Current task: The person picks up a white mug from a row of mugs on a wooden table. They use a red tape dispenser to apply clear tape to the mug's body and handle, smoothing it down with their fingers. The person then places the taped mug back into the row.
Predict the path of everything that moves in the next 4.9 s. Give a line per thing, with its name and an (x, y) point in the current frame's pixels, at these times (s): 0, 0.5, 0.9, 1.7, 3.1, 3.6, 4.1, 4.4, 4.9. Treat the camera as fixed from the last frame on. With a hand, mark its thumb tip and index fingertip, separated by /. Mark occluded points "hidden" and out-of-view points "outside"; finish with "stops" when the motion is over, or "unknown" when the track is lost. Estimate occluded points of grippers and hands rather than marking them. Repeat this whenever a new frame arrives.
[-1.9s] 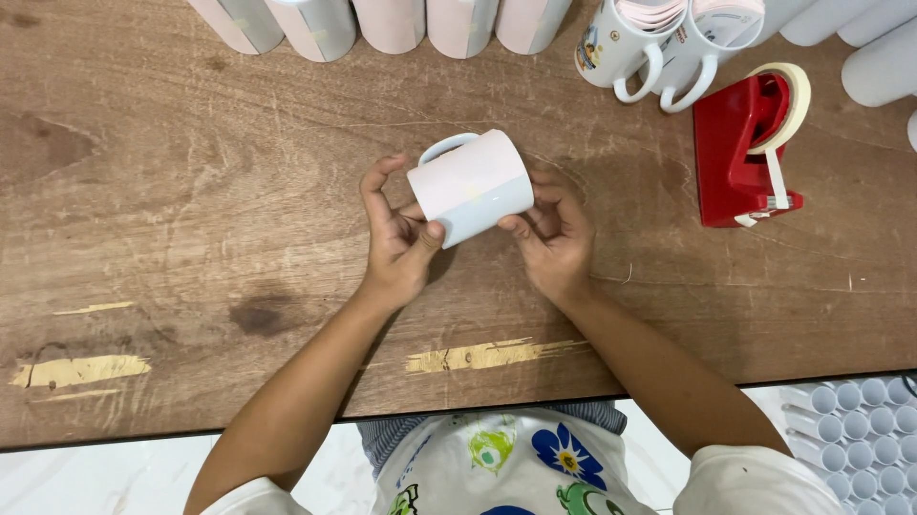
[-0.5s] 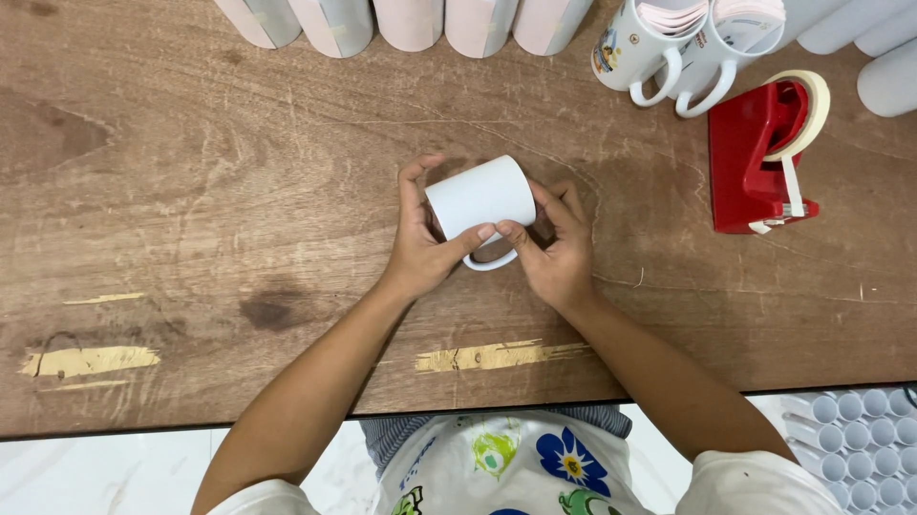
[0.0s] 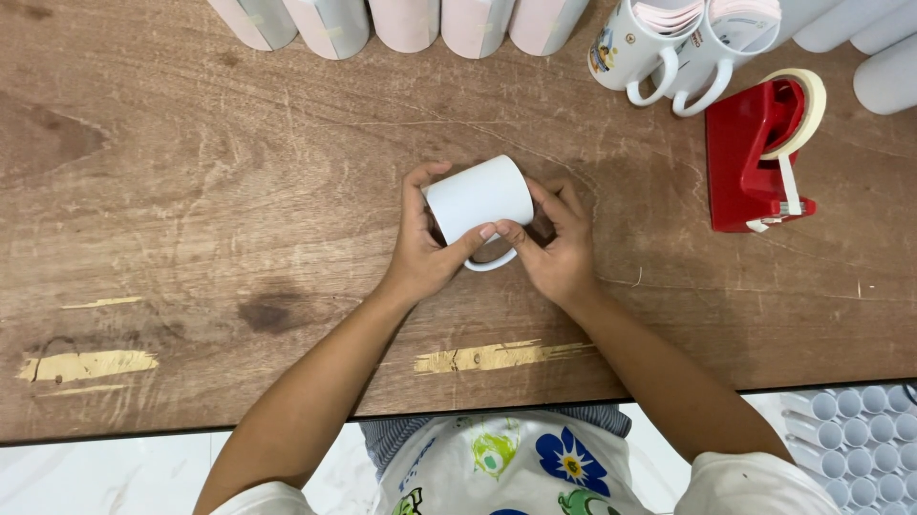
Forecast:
pale pink transfer paper: hidden hidden hidden hidden hidden (752, 13) (798, 6) (571, 155) (474, 197)
left hand: (494, 230)/(446, 165) (492, 228)/(444, 167) (491, 229)/(443, 167) (488, 229)/(443, 168) (486, 226)/(447, 172) (486, 225)/(446, 171) (482, 224)/(442, 170) (472, 222)/(437, 167) (465, 213)/(451, 170)
right hand: (496, 223)/(517, 176) (495, 225)/(514, 180) (496, 225)/(518, 187) (496, 222)/(517, 184) (762, 22)/(752, 4) outside outside (576, 145)/(581, 133) (465, 252)/(472, 221)

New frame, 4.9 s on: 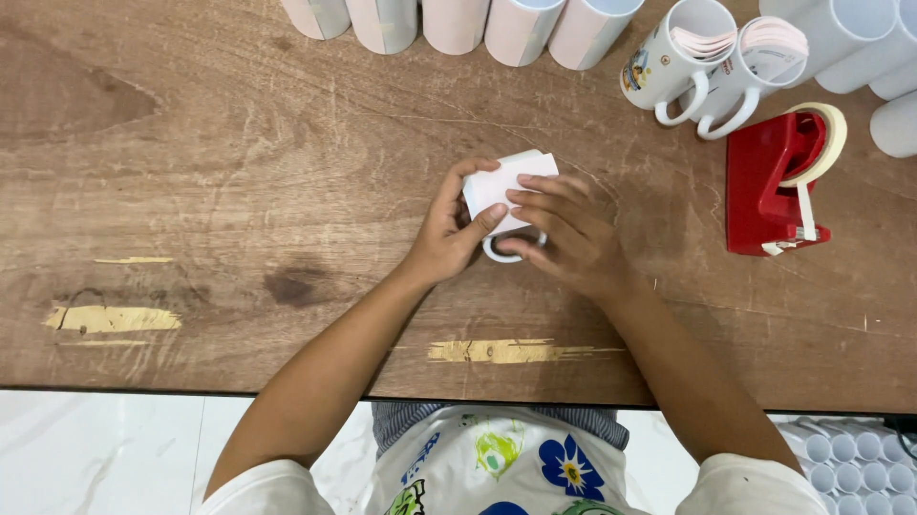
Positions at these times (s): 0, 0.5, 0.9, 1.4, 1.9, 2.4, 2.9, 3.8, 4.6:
left hand: (499, 205)/(490, 163) (510, 225)/(496, 182) (507, 228)/(490, 173) stops
right hand: (499, 240)/(511, 209) (532, 220)/(536, 169) stops

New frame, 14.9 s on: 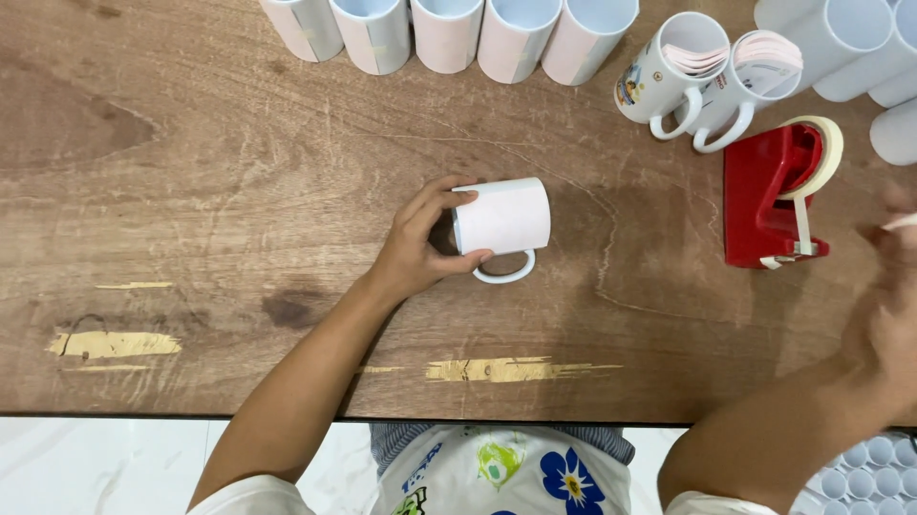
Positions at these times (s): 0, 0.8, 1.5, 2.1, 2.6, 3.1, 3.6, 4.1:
small piece of tape: (900, 222) (522, 180) (505, 186) (503, 191) (502, 195) (500, 195) (502, 192) (509, 196)
right hand: (871, 214)/(898, 191) (518, 180)/(522, 175) (499, 187)/(499, 180) (501, 191)/(501, 184) (501, 195)/(502, 169) (498, 187)/(502, 151) (501, 177)/(504, 154) (506, 190)/(507, 154)

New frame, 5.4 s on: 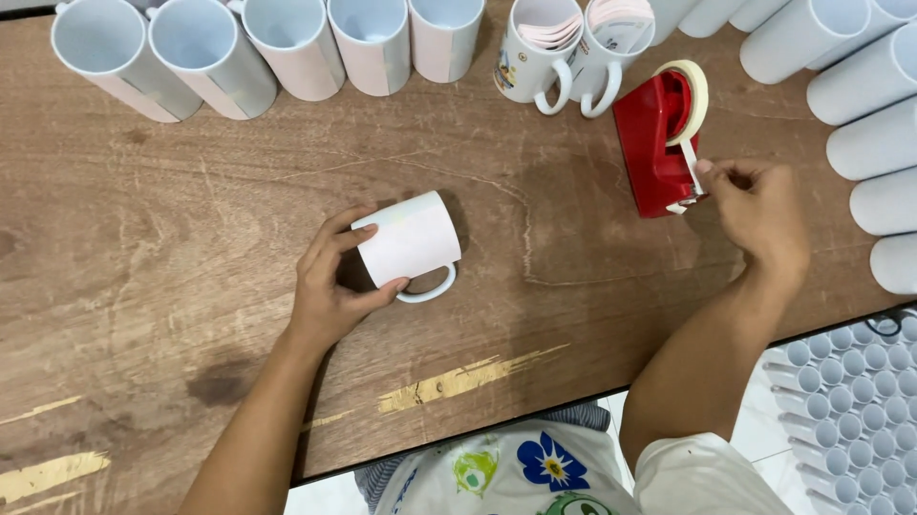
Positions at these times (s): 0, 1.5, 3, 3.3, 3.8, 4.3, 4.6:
small piece of tape: (407, 222) (401, 223) (390, 212) stops
small piece of tape: hidden (753, 160) (434, 279) (425, 268) stops
right hand: (700, 165)/(689, 173) (762, 173)/(796, 154) (436, 280)/(465, 223) (424, 274)/(462, 221) (420, 268)/(459, 212) (426, 269)/(464, 202) (426, 270)/(460, 201)

